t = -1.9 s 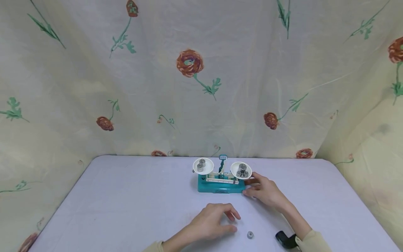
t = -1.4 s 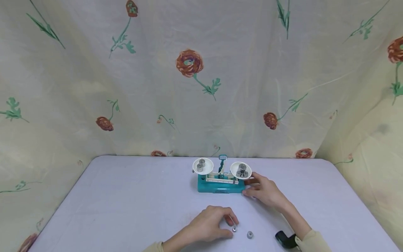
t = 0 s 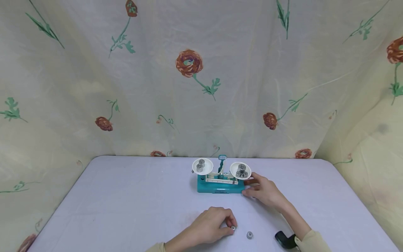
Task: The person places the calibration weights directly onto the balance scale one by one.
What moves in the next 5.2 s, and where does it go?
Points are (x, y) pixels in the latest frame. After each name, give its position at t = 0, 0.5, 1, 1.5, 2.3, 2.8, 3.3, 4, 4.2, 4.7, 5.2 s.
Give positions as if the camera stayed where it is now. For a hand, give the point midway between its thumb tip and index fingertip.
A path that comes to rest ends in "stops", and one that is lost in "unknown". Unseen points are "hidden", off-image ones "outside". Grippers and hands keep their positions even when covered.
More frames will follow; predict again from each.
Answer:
small silver calibration weight: (234, 228) (231, 221) (225, 206) (220, 195) (207, 174) (204, 170) stops
left hand: (238, 223) (235, 217) (230, 202) (225, 191) (213, 171) (211, 168) (210, 165) (211, 164) (211, 165) (215, 168) (224, 178)

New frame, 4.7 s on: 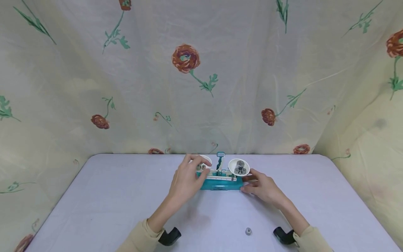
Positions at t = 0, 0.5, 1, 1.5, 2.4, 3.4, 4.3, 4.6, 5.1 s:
larger silver calibration weight: (248, 231) (248, 231) (248, 231) (248, 231) (248, 231) (249, 230) (246, 227) (244, 224) (240, 215)
left hand: (213, 165) (222, 175) (234, 196) (243, 211) (253, 227) (253, 226) (249, 223) (247, 220) (244, 210)

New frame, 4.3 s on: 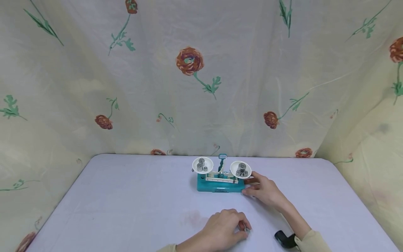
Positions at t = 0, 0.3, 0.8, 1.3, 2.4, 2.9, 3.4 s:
larger silver calibration weight: (247, 230) (245, 226) (242, 217) (230, 195) (214, 171) (209, 165) (207, 163)
left hand: (250, 225) (248, 222) (245, 213) (235, 192) (219, 169) (216, 163) (215, 159)

